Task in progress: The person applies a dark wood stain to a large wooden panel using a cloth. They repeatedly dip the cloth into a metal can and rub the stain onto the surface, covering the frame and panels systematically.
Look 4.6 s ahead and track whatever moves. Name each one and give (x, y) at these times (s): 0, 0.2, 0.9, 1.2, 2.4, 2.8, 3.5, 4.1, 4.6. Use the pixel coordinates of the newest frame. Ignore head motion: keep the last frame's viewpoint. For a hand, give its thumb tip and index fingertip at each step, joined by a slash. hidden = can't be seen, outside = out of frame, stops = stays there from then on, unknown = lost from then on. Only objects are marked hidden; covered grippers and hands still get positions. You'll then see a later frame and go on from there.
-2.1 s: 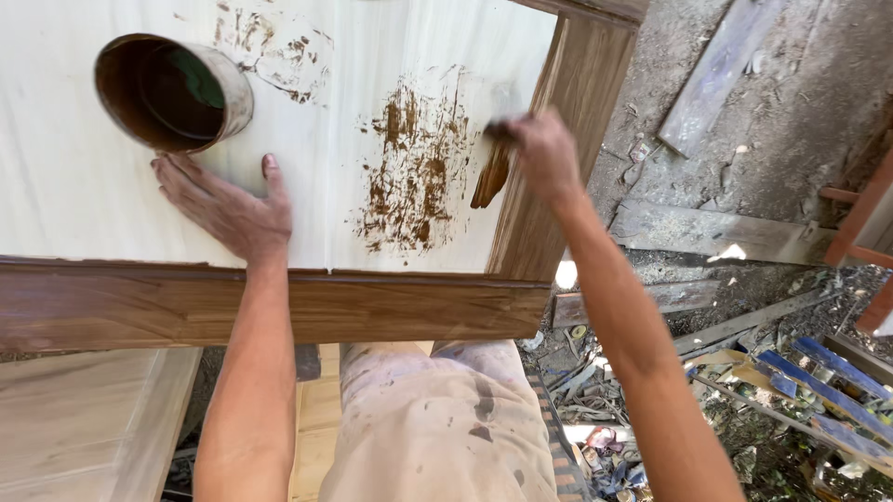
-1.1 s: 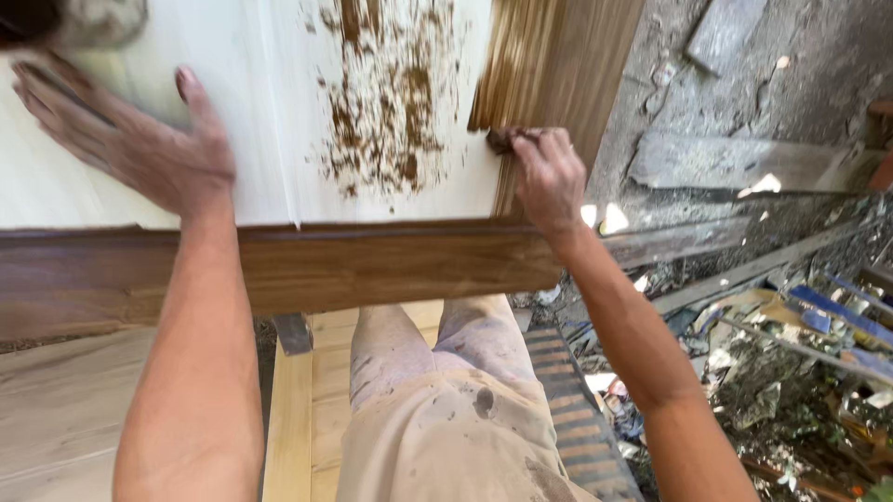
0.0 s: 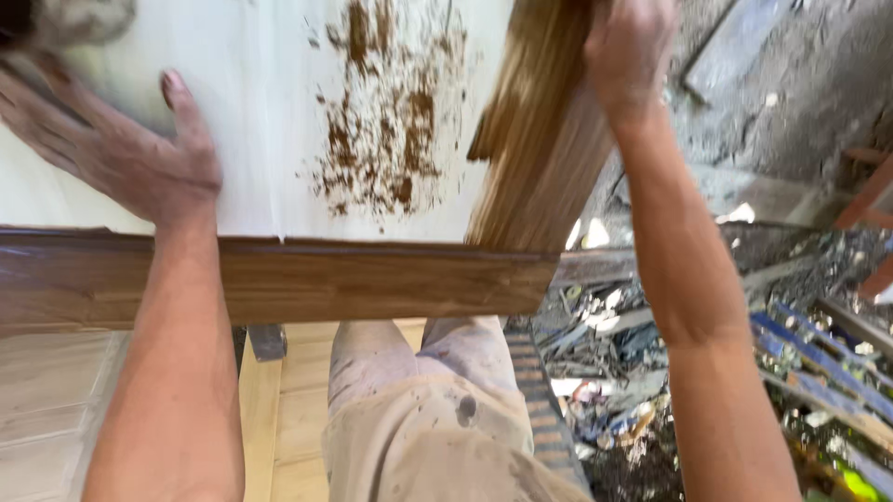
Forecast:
brown stain-soaked cloth: (515, 162) (507, 185) outside outside outside (449, 272) outside (447, 246) outside
left hand: (166, 108)/(33, 68) (162, 104)/(38, 69) (172, 104)/(30, 60) (173, 89)/(23, 50) (177, 97)/(32, 53) (176, 85)/(45, 59) (175, 88)/(11, 41) (174, 75)/(32, 40) (187, 94)/(41, 71)

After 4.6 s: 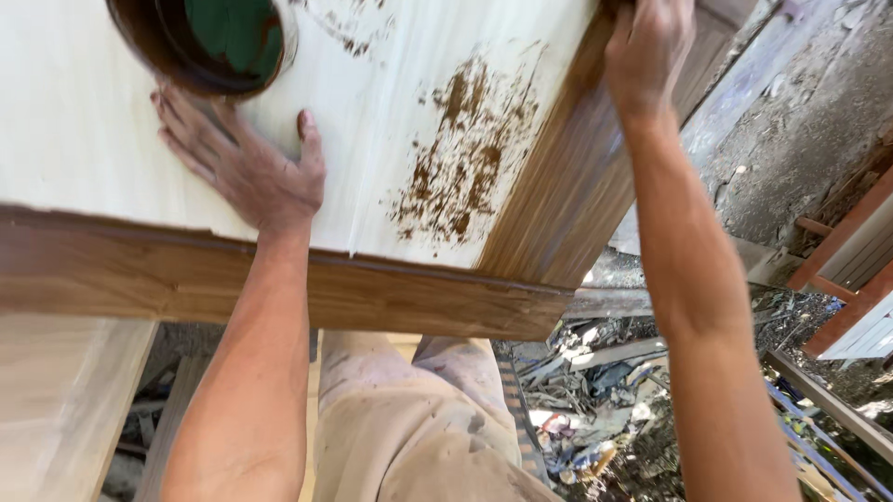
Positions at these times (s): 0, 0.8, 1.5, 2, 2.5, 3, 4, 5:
brown stain-soaked cloth: (614, 8) (405, 116) outside (408, 168) outside (399, 136) (443, 93) hidden
left hand: (301, 113)/(193, 79) (127, 93)/(27, 42) (143, 72)/(57, 18) (134, 75)/(50, 25) (127, 78)/(33, 21) (132, 77)/(39, 23) (140, 82)/(52, 34) (143, 83)/(53, 36)
right hand: (636, 13)/outside (408, 139)/(396, 93) (247, 12)/outside (406, 187)/(402, 158) outside (424, 129)/(418, 126) (468, 88)/(455, 73) unknown

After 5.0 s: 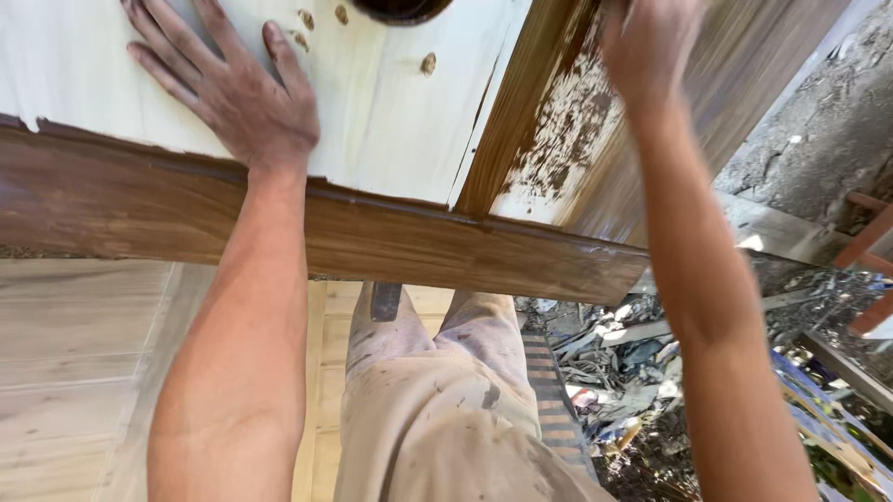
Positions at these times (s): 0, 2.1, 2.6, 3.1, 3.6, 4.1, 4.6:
brown stain-soaked cloth: hidden (567, 10) outside outside (563, 133) outside (586, 87)

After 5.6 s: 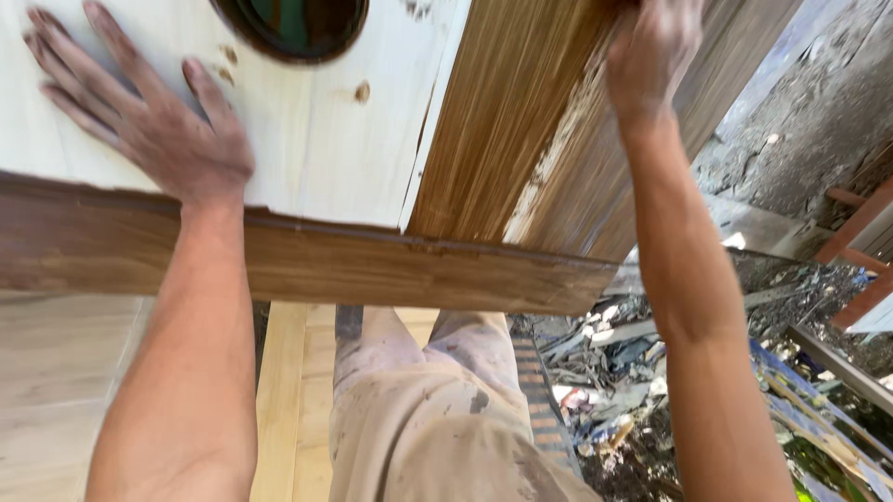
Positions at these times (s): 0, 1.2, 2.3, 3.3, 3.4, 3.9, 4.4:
brown stain-soaked cloth: (625, 7) (588, 74) (597, 20) (526, 44) (450, 224) (647, 29) hidden
right hand: (639, 56)/(621, 33) (625, 87)/(611, 80) (626, 50)/(611, 32) (556, 69)/(544, 67) (471, 226)/(460, 218) (700, 21)/(672, 5) (642, 6)/outside

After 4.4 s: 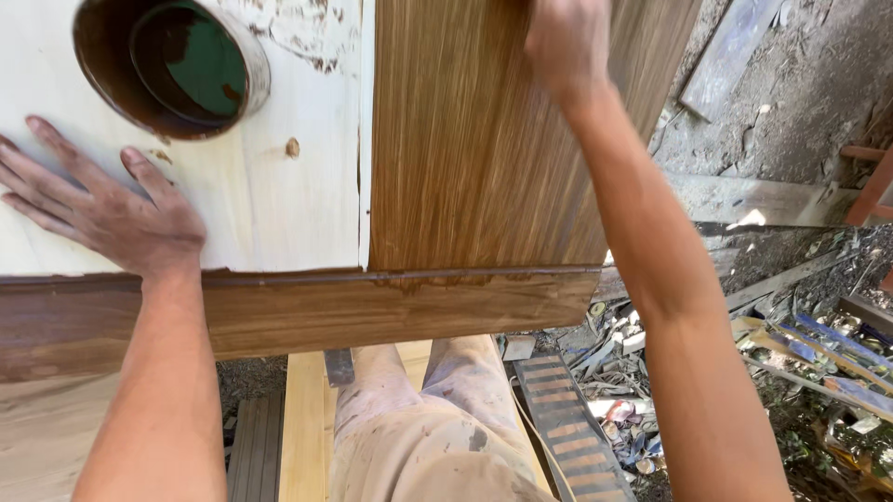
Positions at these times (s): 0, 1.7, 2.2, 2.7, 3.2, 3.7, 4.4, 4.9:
brown stain-soaked cloth: hidden (605, 140) (646, 84) (604, 245) outside outside (230, 99) (202, 73)
left hand: (127, 162)/(36, 130) (131, 167)/(156, 162) (139, 163)/(149, 164) (136, 158)/(126, 163) (127, 166)/(38, 138) (139, 152)/(60, 130) (15, 95)/outside (21, 103)/outside
right hand: (548, 18)/(537, 8) (632, 139)/(620, 131) (686, 84)/(663, 73) (629, 246)/(612, 233) outside unknown

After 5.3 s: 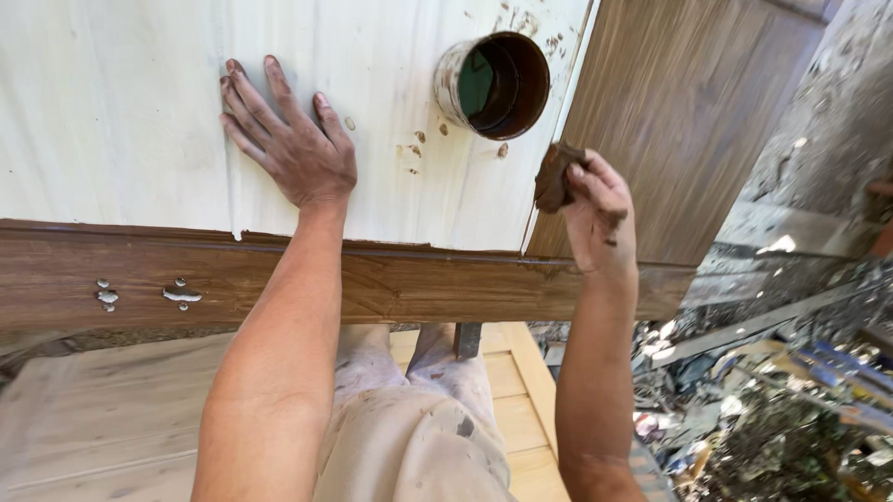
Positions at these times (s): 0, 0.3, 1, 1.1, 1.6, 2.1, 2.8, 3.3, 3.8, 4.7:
brown stain-soaked cloth: (557, 177) (541, 249) (581, 98) (612, 31) outside (588, 90) (533, 264) (599, 57) (584, 97) outside
right hand: (579, 169)/(566, 157) (546, 239)/(544, 232) (581, 93)/(592, 89) (605, 26)/(613, 24) outside (585, 90)/(598, 79) (527, 272)/(534, 259) (601, 57)/(610, 46) (581, 97)/(604, 75) outside

